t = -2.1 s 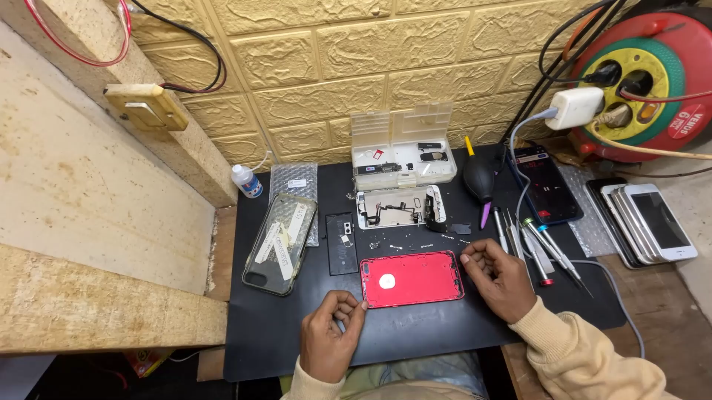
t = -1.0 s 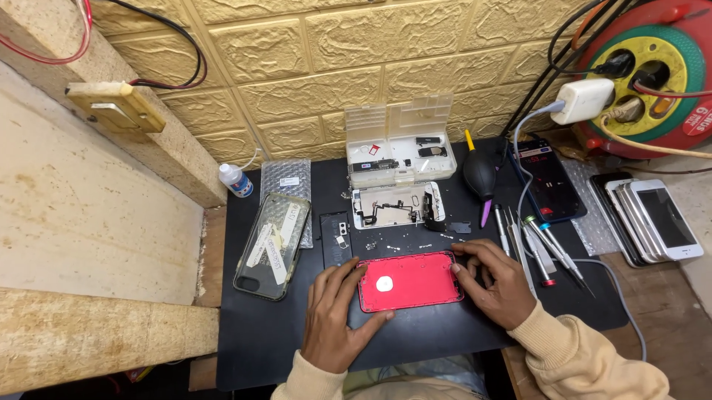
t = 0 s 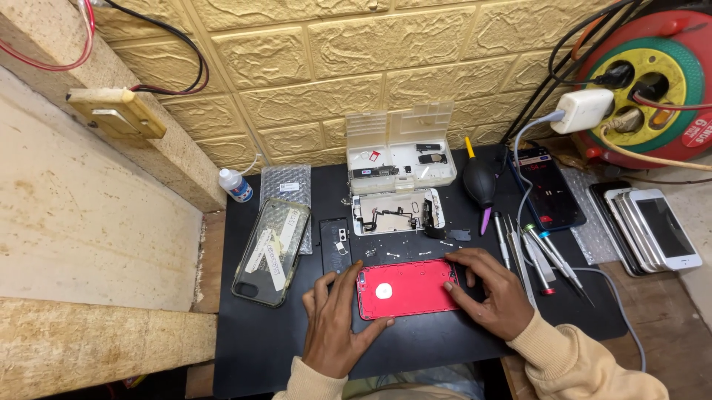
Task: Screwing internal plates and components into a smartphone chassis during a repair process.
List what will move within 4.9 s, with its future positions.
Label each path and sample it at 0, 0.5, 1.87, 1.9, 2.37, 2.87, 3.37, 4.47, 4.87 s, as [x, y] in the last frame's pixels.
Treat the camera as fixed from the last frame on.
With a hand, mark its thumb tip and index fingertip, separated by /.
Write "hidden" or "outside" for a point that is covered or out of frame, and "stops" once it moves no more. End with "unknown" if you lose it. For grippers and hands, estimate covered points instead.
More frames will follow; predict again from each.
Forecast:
right hand: [447, 285]/[448, 256] [449, 282]/[448, 256] [473, 322]/[477, 305] [480, 345]/[487, 328] unknown

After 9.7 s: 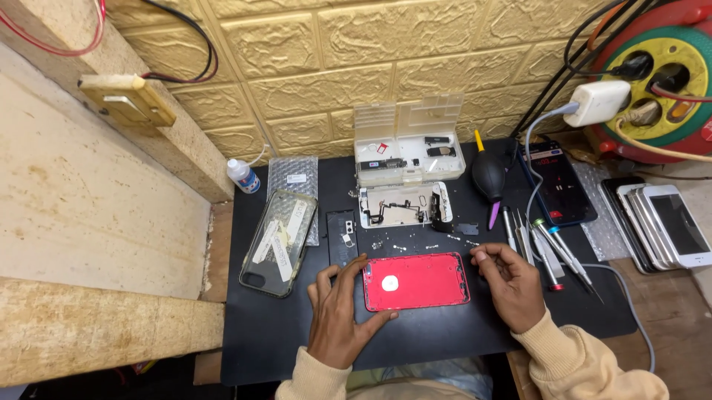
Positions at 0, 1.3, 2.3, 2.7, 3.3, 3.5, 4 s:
right hand: [480, 257]/[473, 253] [476, 257]/[472, 251] [461, 258]/[454, 249] [460, 258]/[454, 249] [461, 257]/[456, 252] stops

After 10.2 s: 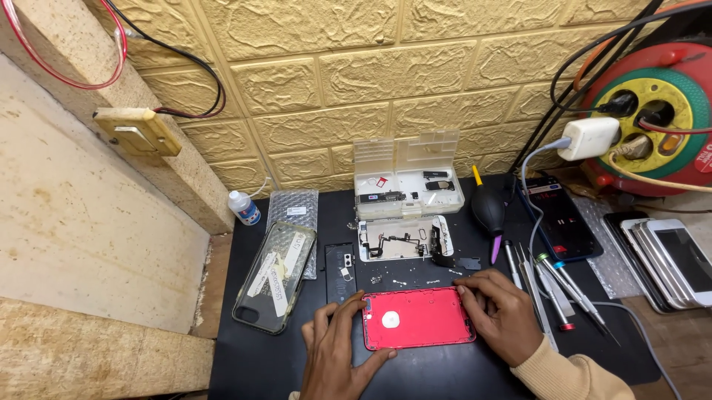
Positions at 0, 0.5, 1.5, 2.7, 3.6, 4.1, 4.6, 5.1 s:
red smartphone chassis: [417, 318] [417, 318] [417, 318] [417, 318] [420, 316] [415, 321] [398, 309] [406, 354]
left hand: [397, 350]/[365, 302] [398, 351]/[366, 300] [395, 346]/[368, 304] [397, 348]/[378, 320] [398, 348]/[377, 312] [394, 351]/[376, 314] [355, 302]/[370, 291] [381, 306]/[409, 308]
right hand: [462, 290]/[455, 283] [462, 290]/[456, 281] [460, 289]/[455, 280] [460, 290]/[456, 283] [463, 290]/[456, 282] [462, 298]/[459, 298] [450, 332]/[446, 331] [455, 330]/[435, 316]

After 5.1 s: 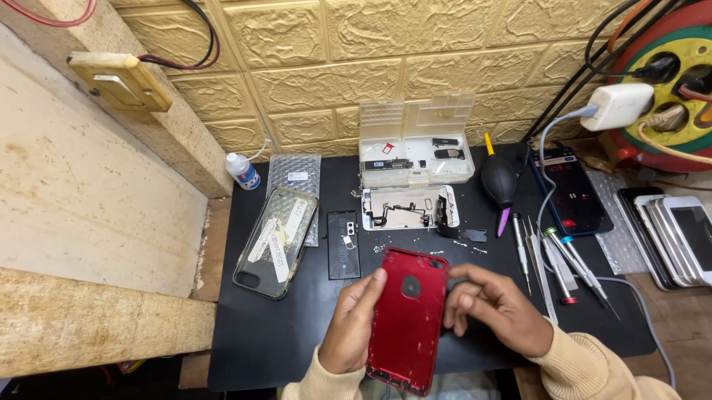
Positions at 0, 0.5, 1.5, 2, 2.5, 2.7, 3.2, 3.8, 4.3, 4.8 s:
red smartphone chassis: [406, 320] [401, 336] [394, 317] [393, 319] [397, 330] [398, 335] [396, 333] [403, 344] [420, 310] [417, 300]
left hand: [382, 273]/[411, 276] [383, 304]/[397, 288] [371, 293]/[384, 284] [369, 295]/[381, 288] [378, 297]/[389, 293] [377, 299]/[389, 296] [374, 298]/[389, 294] [379, 308]/[388, 281] [415, 349]/[394, 283] [407, 333]/[392, 279]
right hand: [458, 299]/[437, 284] [443, 301]/[418, 271] [577, 255]/[575, 257] [578, 261]/[584, 261] [573, 268]/[582, 259] [576, 263]/[581, 262] [569, 261]/[573, 265] [452, 370]/[428, 283] [455, 346]/[452, 276] [451, 339]/[454, 268]

